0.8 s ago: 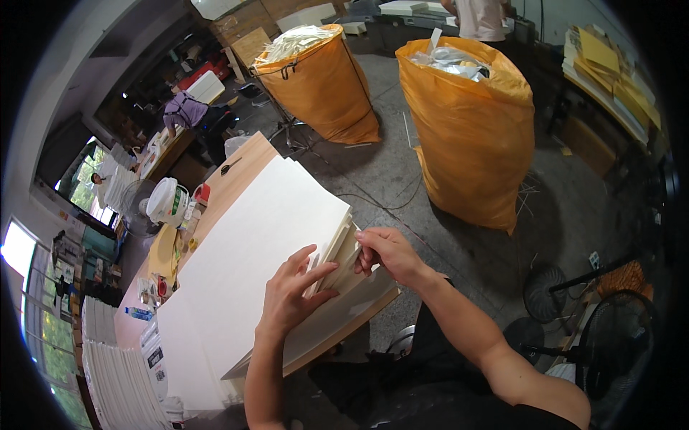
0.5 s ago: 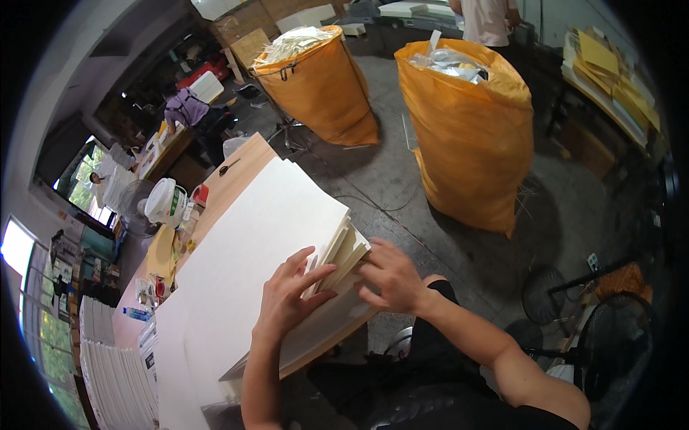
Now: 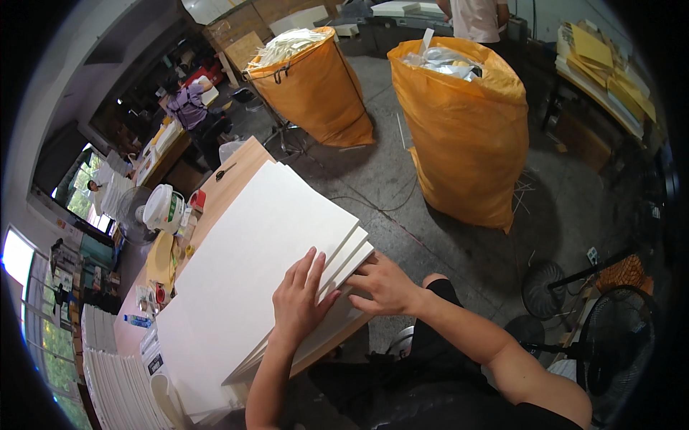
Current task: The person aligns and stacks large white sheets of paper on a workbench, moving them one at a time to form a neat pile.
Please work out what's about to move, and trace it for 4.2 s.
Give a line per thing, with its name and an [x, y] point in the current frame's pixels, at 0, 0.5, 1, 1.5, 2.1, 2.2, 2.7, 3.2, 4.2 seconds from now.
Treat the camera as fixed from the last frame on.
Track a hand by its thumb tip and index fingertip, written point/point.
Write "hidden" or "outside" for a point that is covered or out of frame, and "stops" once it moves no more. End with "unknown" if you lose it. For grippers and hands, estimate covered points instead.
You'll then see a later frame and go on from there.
left hand: [334, 293]/[323, 256] [334, 290]/[318, 252] [314, 279]/[331, 262] [327, 299]/[329, 268] [314, 286]/[328, 270] [319, 290]/[327, 271] [318, 290]/[326, 268] [328, 298]/[329, 268] [329, 296]/[332, 270]
right hand: [353, 297]/[346, 282] [375, 260]/[389, 261] [347, 238]/[361, 253] [345, 237]/[355, 252] [343, 241]/[355, 256] [344, 238]/[352, 254] [347, 240]/[357, 256] [343, 238]/[354, 255] [350, 291]/[352, 278]

